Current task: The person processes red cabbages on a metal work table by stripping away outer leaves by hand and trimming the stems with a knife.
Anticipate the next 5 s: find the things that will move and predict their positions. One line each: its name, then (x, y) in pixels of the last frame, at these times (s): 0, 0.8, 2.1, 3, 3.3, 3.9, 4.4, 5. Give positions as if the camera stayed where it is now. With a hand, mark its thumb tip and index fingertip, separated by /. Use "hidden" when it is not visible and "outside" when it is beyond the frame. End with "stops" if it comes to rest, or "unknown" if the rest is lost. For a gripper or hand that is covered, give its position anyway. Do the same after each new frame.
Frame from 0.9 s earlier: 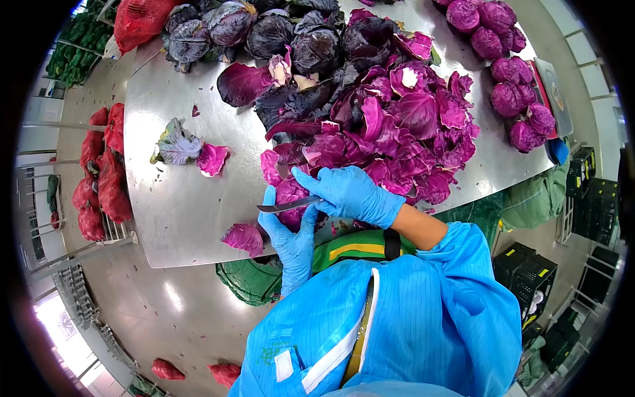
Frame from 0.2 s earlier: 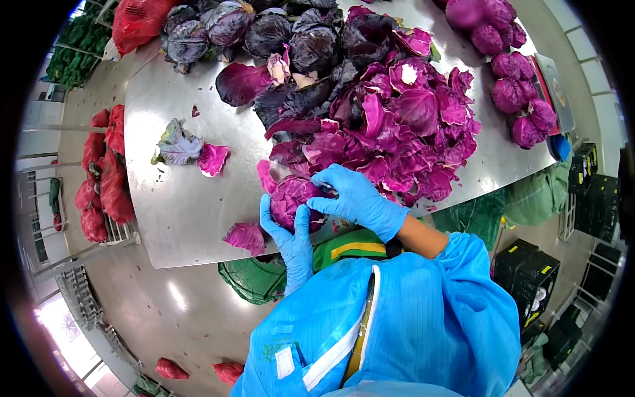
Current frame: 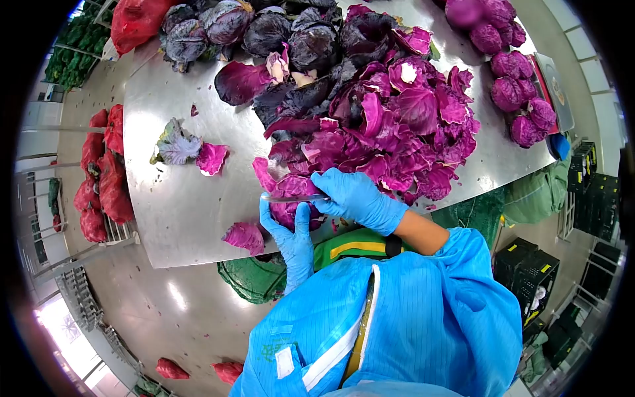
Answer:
red cabbage head: (295, 201) (309, 201) (308, 201) (315, 200) (304, 198) (300, 195) (294, 198) (300, 180)
curved knife with black handle: (301, 198) (321, 164) (357, 143) (334, 166) (387, 168) (316, 157) (303, 172) hidden
left hand: (305, 205)/(265, 195) (304, 219)/(275, 187) (331, 216)/(283, 190) (330, 226)/(290, 186) (307, 210)/(273, 183) (317, 229)/(266, 185) (322, 218)/(259, 184) (317, 207)/(274, 164)
right hand: (317, 203)/(315, 176) (318, 203)/(315, 160) (372, 159)/(375, 154) (328, 203)/(328, 193) (383, 192)/(378, 191) (320, 195)/(317, 163) (310, 194)/(310, 180) (325, 193)/(313, 158)

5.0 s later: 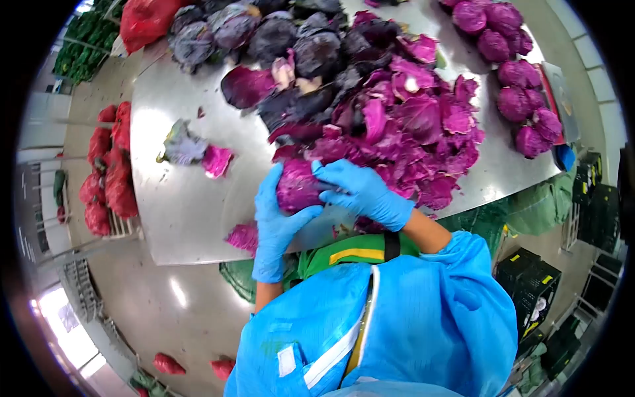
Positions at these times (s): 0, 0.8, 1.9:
red cabbage head: (301, 186) (294, 196) (301, 214)
left hand: (317, 213)/(276, 169) (316, 218)/(272, 181) (307, 237)/(279, 184)
right hand: (325, 200)/(314, 165) (341, 158)/(350, 110) (309, 202)/(305, 162)

